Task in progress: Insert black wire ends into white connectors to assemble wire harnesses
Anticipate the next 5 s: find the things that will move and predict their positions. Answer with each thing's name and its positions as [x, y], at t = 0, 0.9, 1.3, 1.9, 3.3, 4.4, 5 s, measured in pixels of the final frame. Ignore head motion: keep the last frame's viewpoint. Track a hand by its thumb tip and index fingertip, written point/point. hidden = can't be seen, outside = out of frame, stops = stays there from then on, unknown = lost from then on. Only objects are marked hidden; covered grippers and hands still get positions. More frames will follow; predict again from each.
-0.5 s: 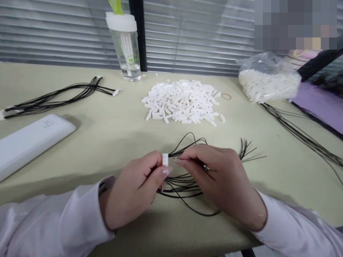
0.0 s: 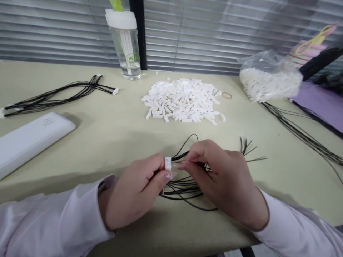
black wire harness with white connectors: [181, 184] [183, 190] [185, 190] [185, 163] [179, 160] [178, 160] [181, 161]
left hand: [170, 169]/[161, 184] [173, 176]/[163, 190] [173, 171]/[162, 186] [162, 148]/[156, 162] [154, 137]/[153, 152] stops
right hand: [186, 163]/[191, 163] [187, 166]/[189, 168] [184, 165]/[186, 158] [205, 134]/[213, 122] [224, 131]/[222, 131] [208, 159]/[202, 153] [205, 155]/[213, 162]

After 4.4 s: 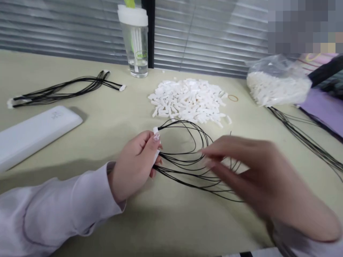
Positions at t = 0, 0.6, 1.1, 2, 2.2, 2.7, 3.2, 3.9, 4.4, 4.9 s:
black wire harness with white connectors: [186, 161] [189, 161] [193, 164] [181, 173] [181, 173] [182, 177] [179, 180] [175, 157] stops
left hand: [162, 135]/[160, 149] [162, 136]/[160, 151] [164, 138]/[162, 154] [168, 141]/[165, 160] [168, 142]/[165, 161] [171, 145]/[166, 163] [171, 148]/[166, 165] [162, 137]/[161, 152] stops
right hand: [218, 161]/[211, 154] [213, 157]/[220, 165] unknown

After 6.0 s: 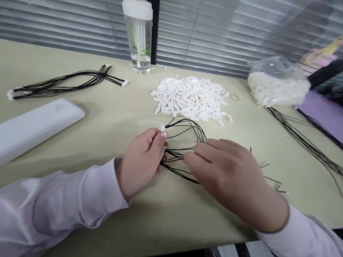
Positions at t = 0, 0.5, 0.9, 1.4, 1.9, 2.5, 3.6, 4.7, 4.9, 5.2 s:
black wire harness with white connectors: [178, 153] [190, 155] [194, 159] [185, 167] [186, 171] [187, 171] [190, 160] [194, 163] [195, 166] [194, 168]
left hand: [167, 132]/[165, 149] [167, 133]/[165, 148] [170, 137]/[167, 153] [173, 142]/[168, 157] [175, 147]/[170, 161] [175, 147]/[171, 162] [166, 134]/[165, 148] [168, 135]/[166, 151] [170, 138]/[167, 153] [169, 139]/[167, 155]

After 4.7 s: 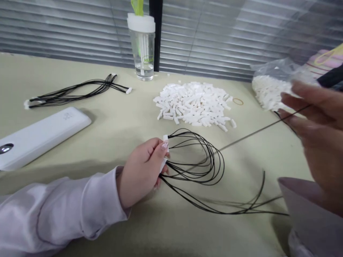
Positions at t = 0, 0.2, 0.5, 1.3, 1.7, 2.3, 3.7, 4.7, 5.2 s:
black wire harness with white connectors: [194, 170] [196, 174] [193, 176] [189, 175] [188, 174] [187, 178] [189, 158] [196, 170] [189, 179]
left hand: [169, 141]/[166, 157] [170, 144]/[167, 159] [170, 145]/[167, 162] [172, 144]/[169, 161] [171, 144]/[168, 161] [173, 146]/[169, 163] [170, 145]/[167, 160] [171, 147]/[167, 162] [173, 150]/[168, 165]

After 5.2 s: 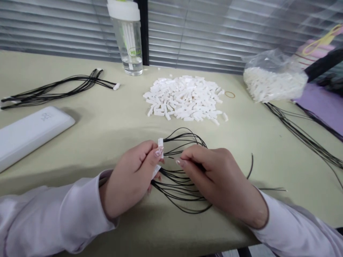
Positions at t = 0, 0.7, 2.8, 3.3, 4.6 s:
black wire harness with white connectors: [180, 177] [177, 182] [182, 158] [181, 166] [174, 177]
left hand: [162, 148]/[159, 164] [166, 154]/[162, 170] [154, 136]/[155, 151] [159, 141]/[159, 158] [164, 149]/[161, 167]
right hand: [185, 163]/[185, 169] [191, 168]/[180, 170] [234, 140]/[231, 117] [197, 152]/[198, 155] [187, 161]/[177, 166]

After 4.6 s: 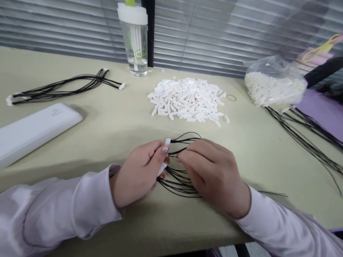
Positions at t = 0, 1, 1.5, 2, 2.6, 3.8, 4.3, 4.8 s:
black wire harness with white connectors: [178, 173] [181, 147] [183, 161] [181, 170] [184, 174] outside [16, 88] [16, 88]
black wire bundle with loose ends: [303, 141] [303, 141] [303, 141] [303, 141] [303, 141] [303, 141] [303, 141] outside
left hand: [169, 146]/[165, 163] [156, 131]/[157, 146] [164, 139]/[162, 156] [169, 146]/[164, 162] [173, 153]/[166, 168] outside unknown
right hand: [190, 159]/[181, 163] [249, 122]/[245, 114] [202, 148]/[198, 148] [185, 156]/[196, 169] [187, 156]/[190, 157] [123, 86]/[126, 69] [289, 105]/[288, 108] [286, 113]/[286, 116]

